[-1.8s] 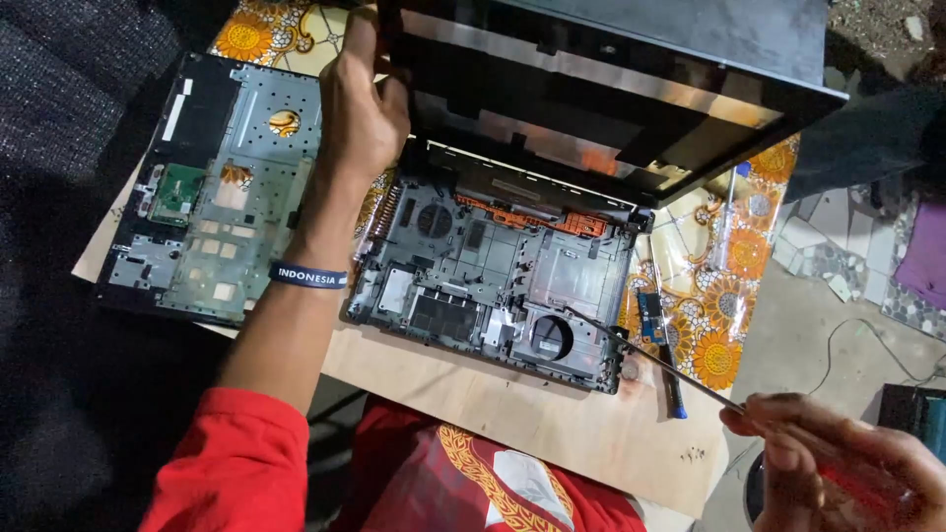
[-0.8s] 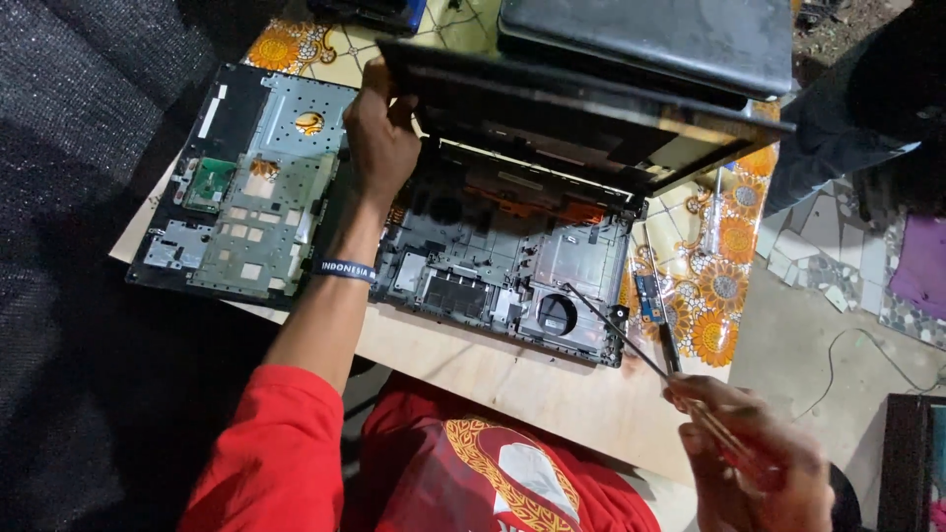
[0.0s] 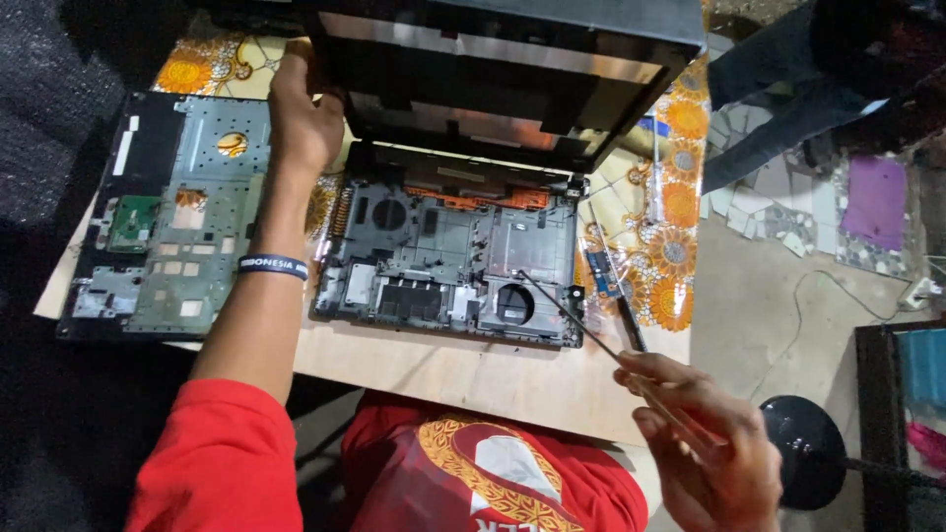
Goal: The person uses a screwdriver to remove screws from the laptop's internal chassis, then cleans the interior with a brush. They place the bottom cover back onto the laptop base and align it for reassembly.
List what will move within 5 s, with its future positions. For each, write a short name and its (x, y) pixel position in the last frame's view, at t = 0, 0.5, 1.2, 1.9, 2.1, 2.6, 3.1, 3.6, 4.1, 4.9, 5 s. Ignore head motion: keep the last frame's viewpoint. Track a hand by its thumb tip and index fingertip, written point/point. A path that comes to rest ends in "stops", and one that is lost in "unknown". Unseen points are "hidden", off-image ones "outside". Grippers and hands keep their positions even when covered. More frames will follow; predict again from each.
long red-handled screwdriver: (633, 369) (635, 365) (743, 350) (746, 193) (730, 176) (801, 263) (690, 299) (624, 306) (609, 300) (620, 274) (620, 274)
small blue circuit board: (603, 272) (603, 272) (603, 272) (603, 272) (603, 272) (603, 272) (603, 272) (603, 272) (601, 261) (593, 244) (593, 239)
left hand: (329, 98)/(336, 61) (356, 154)/(357, 111) (363, 145)/(350, 102) (365, 149)/(362, 120) (362, 145)/(365, 125) (367, 143)/(367, 125) (365, 153)/(370, 127) (360, 156)/(358, 134) (355, 157)/(363, 132) (363, 148)/(361, 134) (361, 154)/(366, 128)
right hand: (638, 410)/(642, 402) (657, 409)/(665, 414) (808, 394)/(852, 384) (804, 162)/(798, 152) (782, 144)/(824, 119) outside/(886, 223) (763, 220)/(751, 228) (656, 241)/(675, 234) (594, 275)/(605, 255) (587, 257)/(588, 231) (587, 253)/(585, 232)

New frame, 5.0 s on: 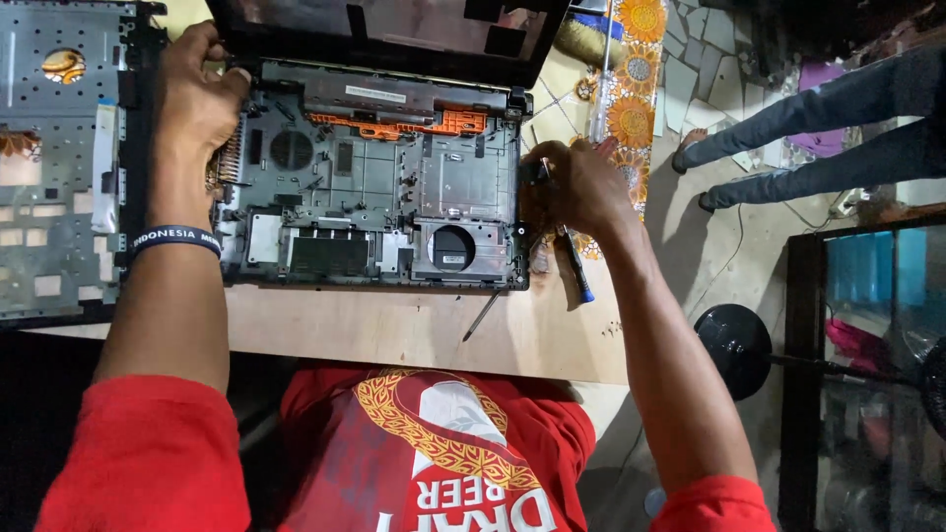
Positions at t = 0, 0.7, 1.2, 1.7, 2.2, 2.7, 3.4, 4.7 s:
open black laptop chassis with lid: (377, 145) (368, 151) (369, 149) (363, 148) (355, 153) stops
small blue circuit board: (537, 171) (515, 251) (514, 253) (514, 258) (515, 253) (513, 243) (513, 271) (520, 253)
left hand: (246, 74)/(246, 38) (235, 72)/(233, 49) (240, 73)/(236, 61) (217, 79)/(243, 38) (215, 80)/(226, 60) (228, 76)/(230, 47) (236, 77)/(240, 53) (234, 72)/(239, 45)
right hand: (530, 189)/(528, 164) (528, 236)/(526, 230) (526, 238)/(531, 237) (540, 261)/(536, 247) (515, 285)/(522, 261) (512, 282)/(523, 247) (510, 262)/(516, 228) (559, 230)/(553, 196)

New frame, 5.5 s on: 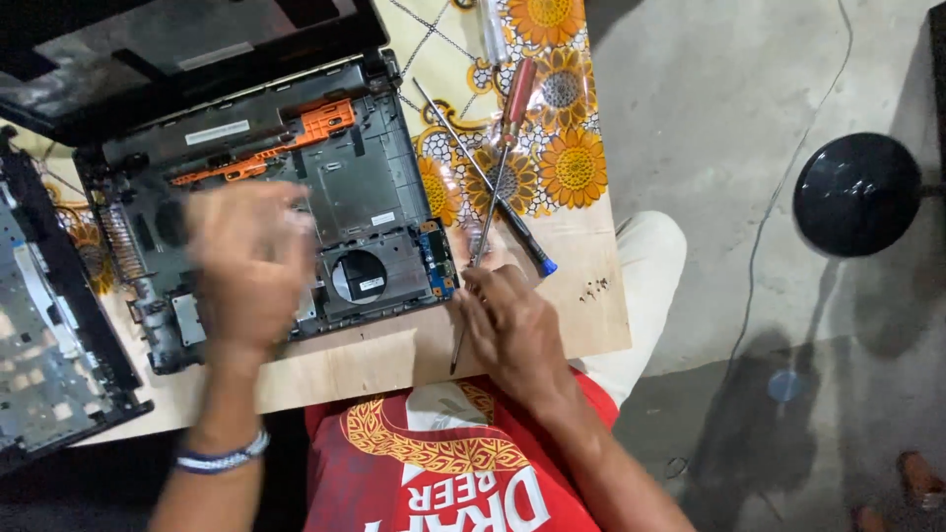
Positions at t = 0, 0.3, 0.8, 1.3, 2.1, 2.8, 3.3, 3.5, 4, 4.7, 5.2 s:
small blue circuit board: (436, 259) (440, 256) (443, 251) (436, 252) (435, 279) (438, 247) (440, 249) stops
left hand: (289, 211)/(300, 197) (417, 243)/(422, 219) (422, 235)/(424, 225) (408, 247)/(427, 214) (439, 251)/(441, 200) (401, 231)/(408, 216) (430, 227)/(424, 213) (437, 228)/(431, 217) (440, 266)/(438, 229) (446, 271)/(436, 226) (427, 253)/(425, 219)
right hand: (459, 299)/(461, 279) (454, 296)/(457, 268) (460, 292)/(455, 274) (454, 295)/(437, 281) (462, 267)/(454, 244) (450, 286)/(456, 260) (448, 285)/(455, 264) (447, 286)/(457, 267) (516, 274)/(519, 256) (495, 293)/(492, 278) (477, 299)/(475, 280)

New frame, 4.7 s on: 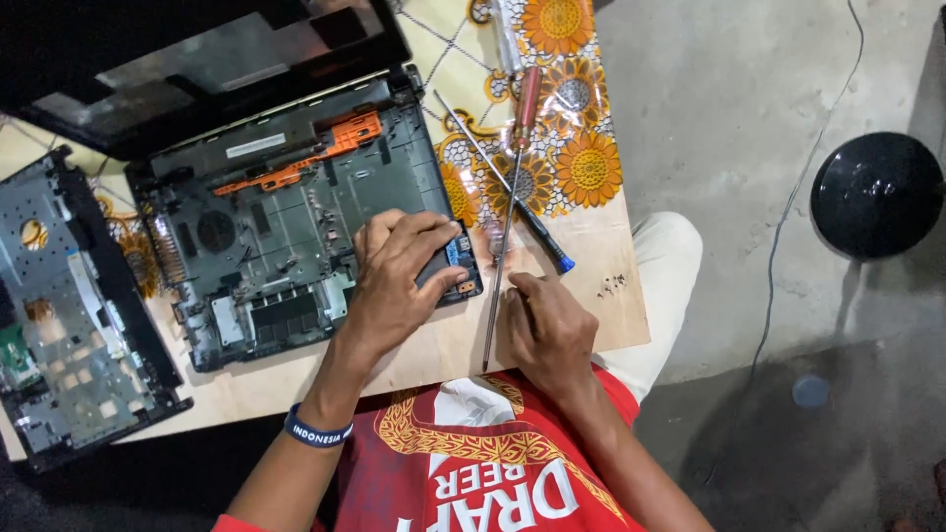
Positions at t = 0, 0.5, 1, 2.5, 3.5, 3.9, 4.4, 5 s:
left hand: (467, 273)/(457, 230) (448, 256)/(446, 224) (444, 227)/(444, 227) (452, 227)/(441, 236) (450, 260)/(447, 222) stops
right hand: (514, 293)/(511, 279) (498, 298)/(495, 280) (466, 280)/(481, 274) (467, 281)/(473, 288) (465, 284)/(485, 273) (471, 283)/(489, 281) (474, 279)/(487, 278) (488, 276)/(481, 280)

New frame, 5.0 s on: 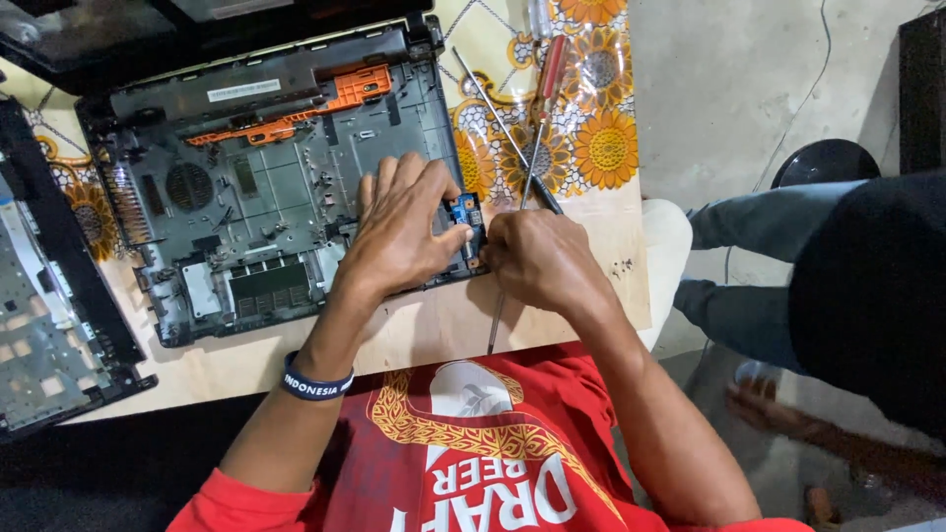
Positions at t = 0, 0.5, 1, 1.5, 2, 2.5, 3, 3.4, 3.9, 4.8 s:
orange-handled paintbrush: hidden hidden hidden hidden outside outside outside outside outside (599, 148)
left hand: (464, 235)/(454, 204) (455, 252)/(455, 196) (458, 252)/(455, 198) (444, 311)/(419, 248) (422, 291)/(404, 249) (420, 292)/(400, 249) (416, 298)/(391, 263) (403, 301)/(393, 274) (418, 296)/(405, 273) (423, 298)/(406, 266)
right hand: (498, 259)/(489, 262) (553, 252)/(543, 248) (569, 244)/(560, 235) (556, 202)/(549, 184) (480, 238)/(454, 200) (459, 213)/(446, 203) (509, 110)/(502, 108) outside outside (635, 119)/(606, 106)

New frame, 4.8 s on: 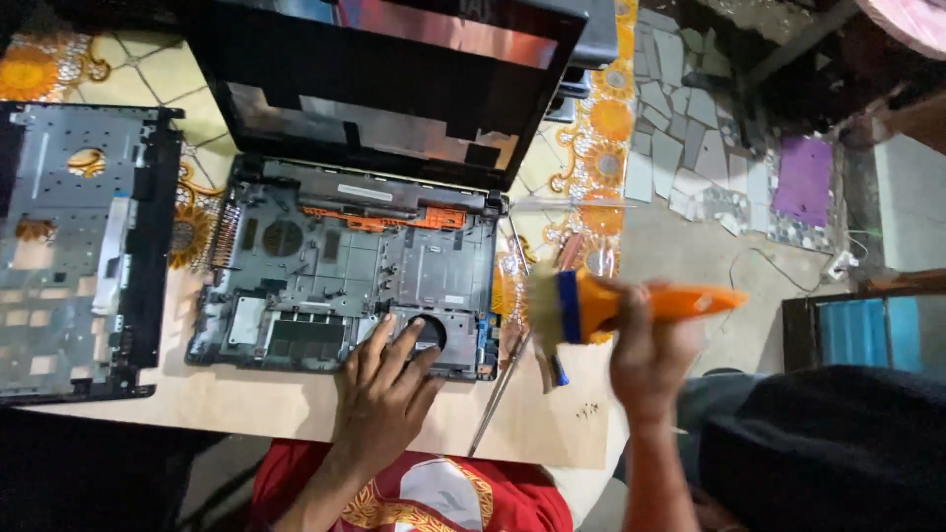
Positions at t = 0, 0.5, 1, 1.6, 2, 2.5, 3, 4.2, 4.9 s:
orange-handled paintbrush: (613, 304) (534, 338) (575, 347) (525, 313) (483, 347) (445, 190) (365, 209) (235, 302) (280, 336)
left hand: (440, 380)/(435, 350) (439, 380)/(435, 348) (439, 382)/(434, 350) (430, 382)/(431, 353) (424, 382)/(422, 376) (429, 382)/(431, 359) (429, 381)/(429, 351) (427, 369)/(433, 353) (424, 385)/(433, 368)
right hand: (639, 294)/(619, 281) (540, 327)/(524, 323) (576, 340)/(567, 336) (522, 317)/(523, 315) (463, 347)/(465, 355) (448, 200)/(443, 195) (385, 220)/(367, 198) (225, 326)/(218, 325) (264, 375)/(259, 369)

